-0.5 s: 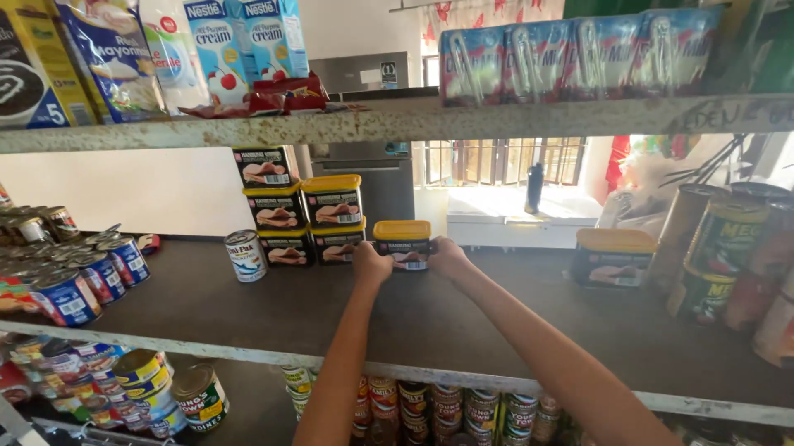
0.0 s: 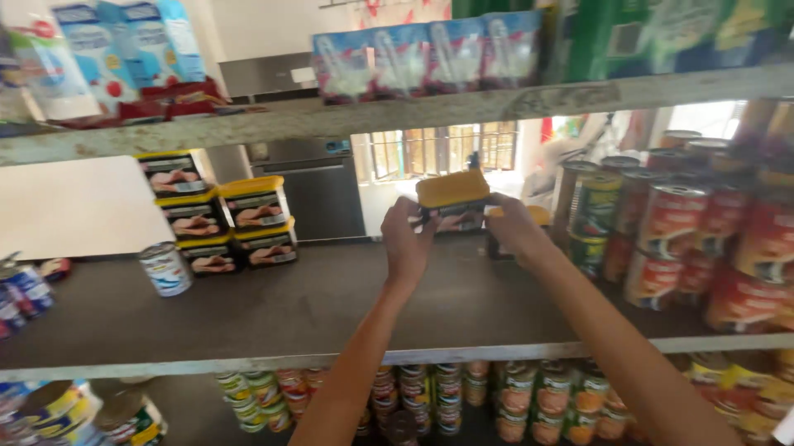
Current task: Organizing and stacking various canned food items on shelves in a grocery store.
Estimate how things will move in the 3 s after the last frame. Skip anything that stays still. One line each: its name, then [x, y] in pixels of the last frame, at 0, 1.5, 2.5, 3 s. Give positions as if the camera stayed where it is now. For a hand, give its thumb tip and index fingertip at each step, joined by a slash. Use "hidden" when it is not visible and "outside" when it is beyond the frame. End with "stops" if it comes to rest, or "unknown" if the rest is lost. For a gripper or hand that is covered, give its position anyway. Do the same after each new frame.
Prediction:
black luncheon meat can with yellow lid: [454, 203] [518, 191] [523, 199] [523, 199]
left hand: [437, 215]/[421, 211] [504, 218]/[487, 195] [278, 276]/[274, 274] [228, 239]/[220, 233]
right hand: [473, 215]/[467, 204] [528, 228]/[532, 200] [310, 310]/[325, 309] [262, 239]/[263, 220]

